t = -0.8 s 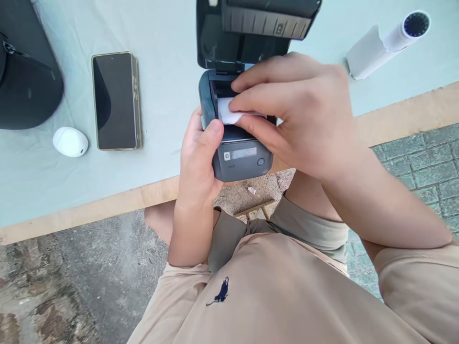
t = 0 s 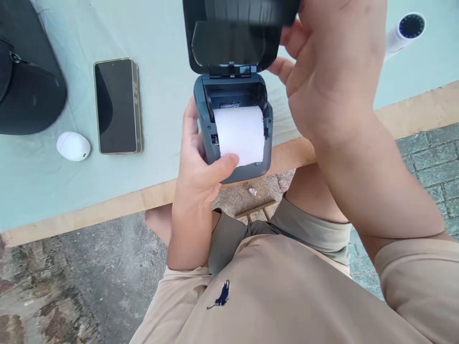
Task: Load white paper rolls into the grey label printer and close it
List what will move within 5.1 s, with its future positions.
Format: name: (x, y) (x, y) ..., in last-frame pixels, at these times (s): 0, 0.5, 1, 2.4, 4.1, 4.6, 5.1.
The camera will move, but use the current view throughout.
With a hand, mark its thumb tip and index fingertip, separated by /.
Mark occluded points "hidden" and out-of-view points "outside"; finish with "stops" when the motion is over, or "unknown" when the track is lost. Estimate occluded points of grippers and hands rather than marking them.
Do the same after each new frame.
white paper roll with narrow core: (239, 128) (251, 158) (247, 158) (244, 128) (311, 73) (311, 73) hidden
white paper roll with wide black core: (400, 37) (400, 37) (400, 37) hidden (388, 45) (384, 66) (256, 108)
left hand: (239, 151)/(214, 101) (232, 127)/(213, 96) (185, 100)/(222, 110) (194, 98)/(229, 110) (169, 114)/(226, 120) (174, 110)/(230, 115) (212, 113)/(228, 107)
right hand: outside/(267, 25) (238, 125)/(228, 78) (243, 118)/(228, 62) (239, 93)/(254, 97) (355, 66)/(373, 18) (388, 68)/(377, 39) (260, 110)/(256, 98)

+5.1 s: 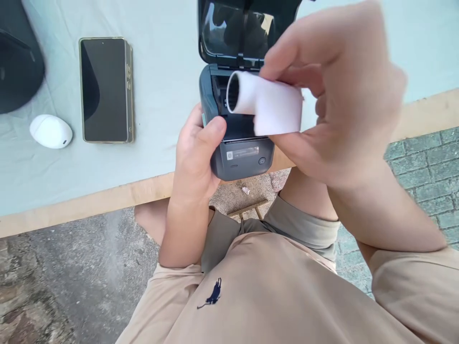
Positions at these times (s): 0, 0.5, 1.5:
white paper roll with wide black core: (264, 99) (243, 109) (250, 133)
left hand: (216, 102)/(231, 99) (203, 106)/(227, 101) (246, 147)/(221, 88)
right hand: (267, 102)/(262, 90) (250, 120)/(248, 123) (275, 48)/(260, 32)

